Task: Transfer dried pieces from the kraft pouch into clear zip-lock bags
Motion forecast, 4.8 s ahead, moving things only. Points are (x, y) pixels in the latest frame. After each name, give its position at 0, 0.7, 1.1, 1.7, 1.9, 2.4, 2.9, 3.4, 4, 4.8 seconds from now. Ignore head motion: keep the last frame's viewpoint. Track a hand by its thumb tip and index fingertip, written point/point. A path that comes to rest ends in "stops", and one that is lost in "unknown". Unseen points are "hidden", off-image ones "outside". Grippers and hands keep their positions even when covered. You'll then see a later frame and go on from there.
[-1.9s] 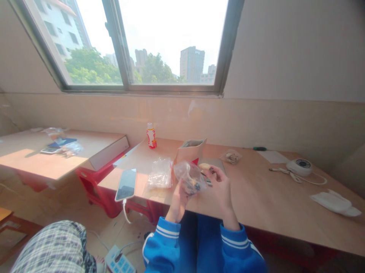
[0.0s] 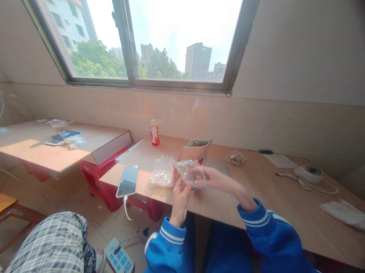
clear zip-lock bag: (190, 174) (188, 175) (190, 174) (188, 175) (188, 173) (186, 170) (185, 171) (179, 169) (200, 171) (164, 164)
long dark dried piece: (194, 177) (200, 168) (207, 142) (196, 143) hidden hidden hidden hidden hidden hidden
left hand: (194, 181)/(191, 172) (189, 181)/(187, 172) (186, 181)/(187, 173) (184, 180)/(185, 172) (183, 181)/(184, 170) (186, 181)/(182, 170) (182, 179)/(179, 178) (176, 178)/(174, 175) (185, 181)/(184, 175) (152, 169)/(152, 169)
right hand: (195, 184)/(189, 177) (200, 173)/(200, 165) (208, 144)/(213, 137) (205, 143)/(201, 147) (204, 143)/(198, 146) (189, 177)/(190, 180) (195, 171)/(198, 169) (202, 143)/(198, 141) (212, 143)/(208, 145) (233, 158)/(231, 157)

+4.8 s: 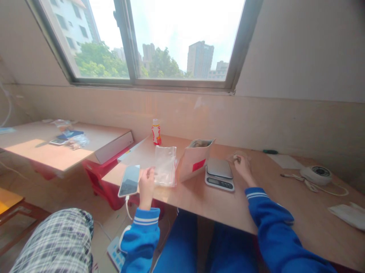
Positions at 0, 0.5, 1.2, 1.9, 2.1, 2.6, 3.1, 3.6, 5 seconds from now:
clear zip-lock bag: (237, 158) (236, 157) (242, 193) (213, 196) (200, 185) (199, 185) (213, 184) (205, 181) (200, 179)
left hand: (153, 170)/(154, 169) (173, 170)/(175, 165) (167, 165)/(169, 162) (210, 185)/(205, 193) (201, 180)/(198, 189) (199, 181)/(201, 188) (194, 182)/(193, 195) (196, 184)/(202, 175) (195, 183)/(199, 177)
right hand: (235, 159)/(234, 158) (243, 160)/(242, 160) (259, 179)/(259, 176) (218, 177)/(219, 175) (202, 188)/(203, 188) (204, 184)/(204, 191) (231, 176)/(231, 180) (219, 174)/(220, 174) (210, 179)/(212, 176)

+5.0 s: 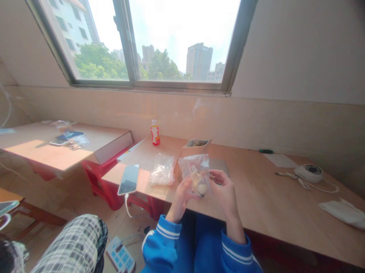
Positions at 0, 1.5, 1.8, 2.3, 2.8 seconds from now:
clear zip-lock bag: (196, 175) (188, 170) (186, 169) (185, 166) (189, 166)
small tan dried piece: hidden (191, 170) (190, 165) (195, 140) hidden
left hand: (192, 179)/(196, 174) (188, 180)/(190, 170) (189, 178)/(188, 167) (183, 178)/(183, 167) (190, 181)/(187, 167)
right hand: (205, 175)/(208, 173) (194, 174)/(190, 173) (192, 167)/(188, 165) (201, 139)/(202, 134) (200, 169)/(196, 165)

